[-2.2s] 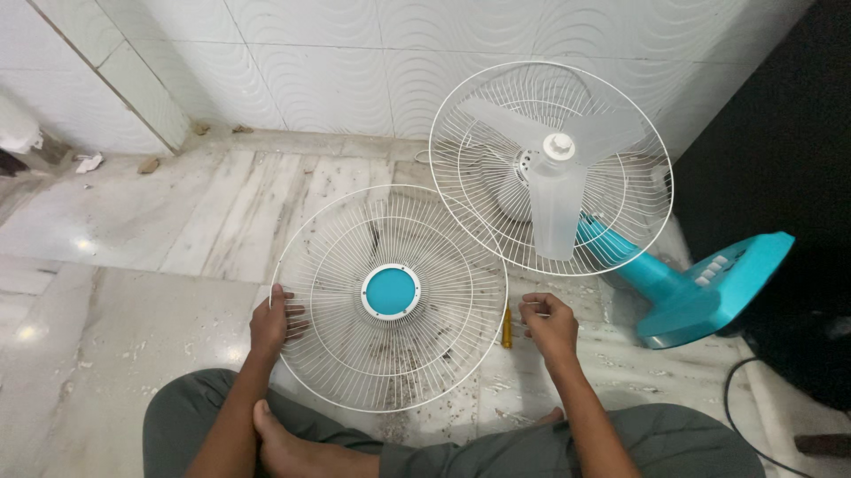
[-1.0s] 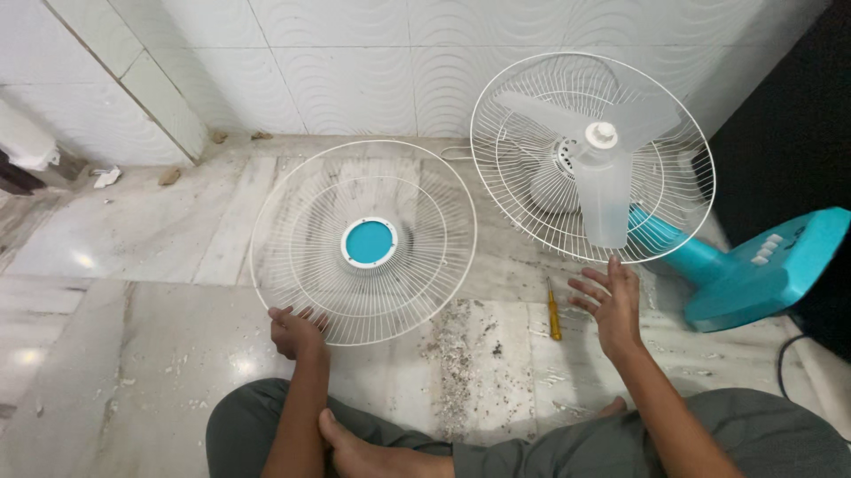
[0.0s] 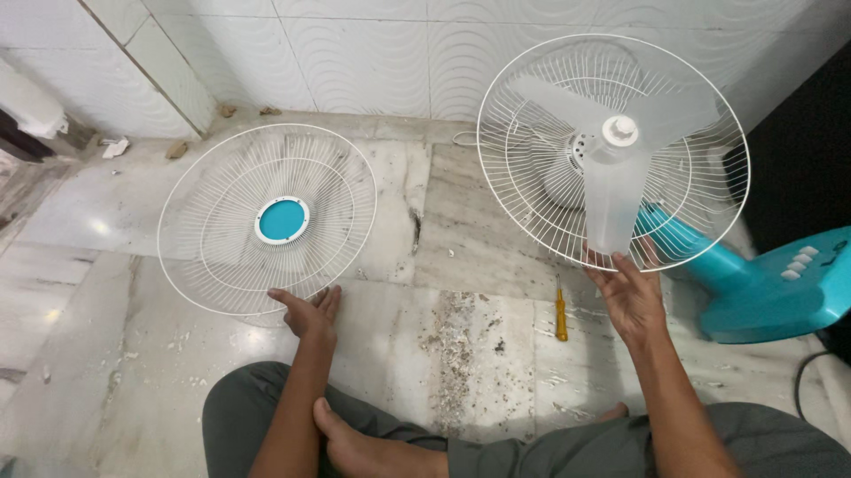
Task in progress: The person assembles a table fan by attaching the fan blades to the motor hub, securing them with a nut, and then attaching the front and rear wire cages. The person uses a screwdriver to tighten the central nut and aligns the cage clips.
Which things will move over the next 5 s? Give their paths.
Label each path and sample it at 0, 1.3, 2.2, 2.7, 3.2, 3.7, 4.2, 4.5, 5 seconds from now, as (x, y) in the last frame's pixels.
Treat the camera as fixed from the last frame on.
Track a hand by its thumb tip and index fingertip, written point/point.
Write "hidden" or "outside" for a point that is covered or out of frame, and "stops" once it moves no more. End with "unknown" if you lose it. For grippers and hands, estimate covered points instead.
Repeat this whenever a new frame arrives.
white wire front fan cage with teal center cap: (281, 220) (278, 213) (280, 214) (205, 193) (278, 163) (545, 199) (565, 173) (536, 160) (540, 197)
teal table fan with blades and rear cage: (621, 182) (502, 224) (501, 226) (492, 227) stops
left hand: (271, 293)/(298, 307) (329, 251)/(363, 228) (287, 298)/(275, 311) (224, 294)/(195, 291) (130, 261)/(122, 253) (394, 281)/(390, 293) (389, 251)/(307, 214) (450, 318)/(478, 271) (305, 235)/(348, 228)
right hand: (613, 258)/(630, 227) (577, 285)/(556, 261) (632, 264)/(589, 249) (639, 262)/(611, 247) (629, 262)/(630, 241) (767, 260)/(684, 225) (718, 269)/(709, 228) (663, 275)/(667, 235) (778, 267)/(666, 231)

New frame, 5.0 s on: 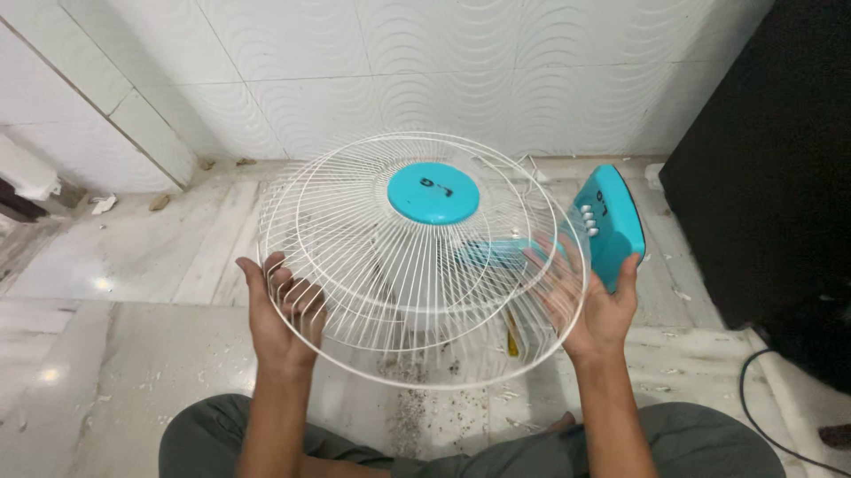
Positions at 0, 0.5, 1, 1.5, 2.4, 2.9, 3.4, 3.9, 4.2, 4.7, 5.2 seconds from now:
white wire front fan cage with teal center cap: (432, 215) (409, 237) (401, 225) (392, 211) stops
left hand: (235, 260)/(277, 254) (242, 214)/(279, 226) (276, 227)/(269, 217) (276, 200)/(282, 188) (278, 201)/(281, 190) (275, 200)/(276, 191) (274, 200)/(277, 190) (276, 201)/(276, 194) (277, 203)/(279, 192) (276, 202)/(277, 193) (268, 207)/(272, 194)
right hand: (635, 258)/(557, 239) (551, 252)/(540, 248) (529, 250)/(540, 240) (495, 258)/(528, 247) (490, 264)/(519, 247) (484, 268)/(522, 251) (484, 267)/(520, 250) (490, 264)/(522, 248) (491, 262)/(522, 247) (490, 265)/(523, 247) (478, 268)/(521, 249)

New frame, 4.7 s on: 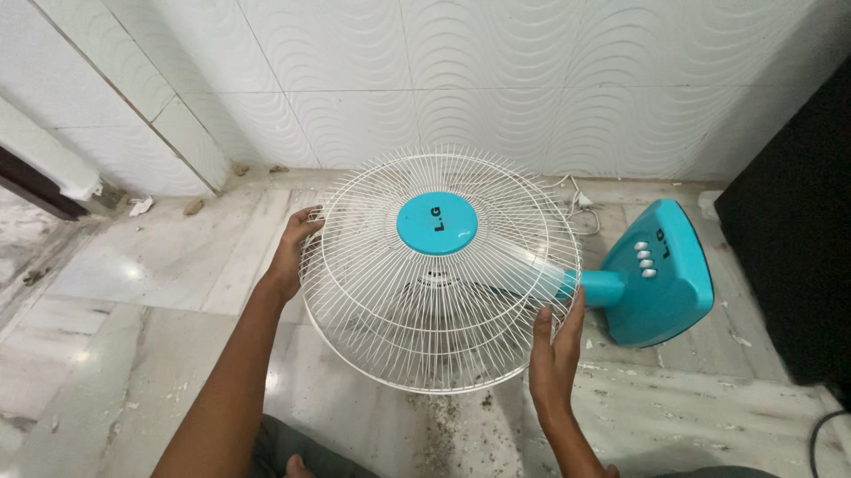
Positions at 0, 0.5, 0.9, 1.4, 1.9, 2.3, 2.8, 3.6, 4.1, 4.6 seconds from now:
left hand: (318, 222)/(319, 211) (310, 226)/(314, 211) (309, 233)/(313, 216) (309, 235)/(313, 219) (307, 237)/(311, 221) (306, 240)/(309, 223) (304, 242)/(306, 226) (305, 243)/(309, 229) (303, 240)/(308, 229) (298, 240)/(305, 227)
right hand: (546, 308)/(581, 287) (533, 310)/(578, 288) (526, 314)/(577, 287) (530, 316)/(579, 288) (534, 318)/(581, 289) (523, 318)/(576, 287) (524, 319)/(577, 286) (530, 320)/(577, 287) (532, 320)/(575, 287) (543, 316)/(582, 288)

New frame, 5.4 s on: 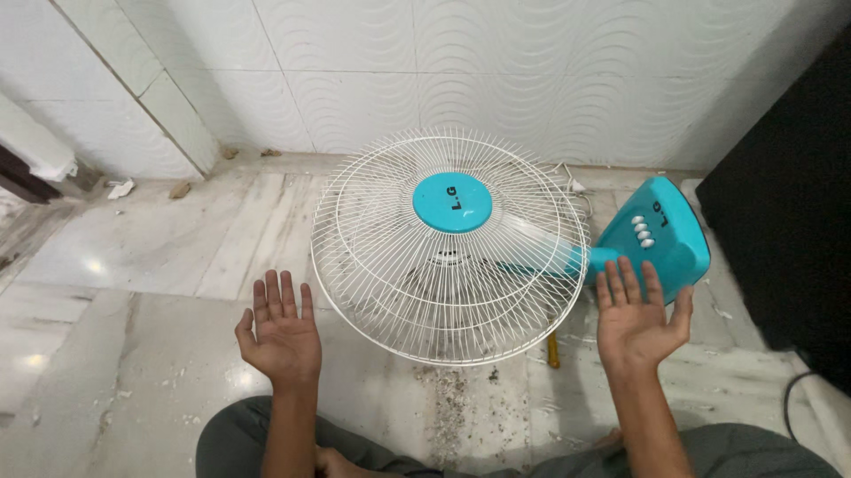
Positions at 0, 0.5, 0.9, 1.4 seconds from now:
left hand: (246, 310)/(260, 282) (242, 322)/(266, 283) (249, 324)/(272, 284) (346, 421)/(397, 403)
right hand: (686, 288)/(640, 262) (698, 304)/(640, 269) (701, 307)/(641, 269) (788, 366)/(749, 315)

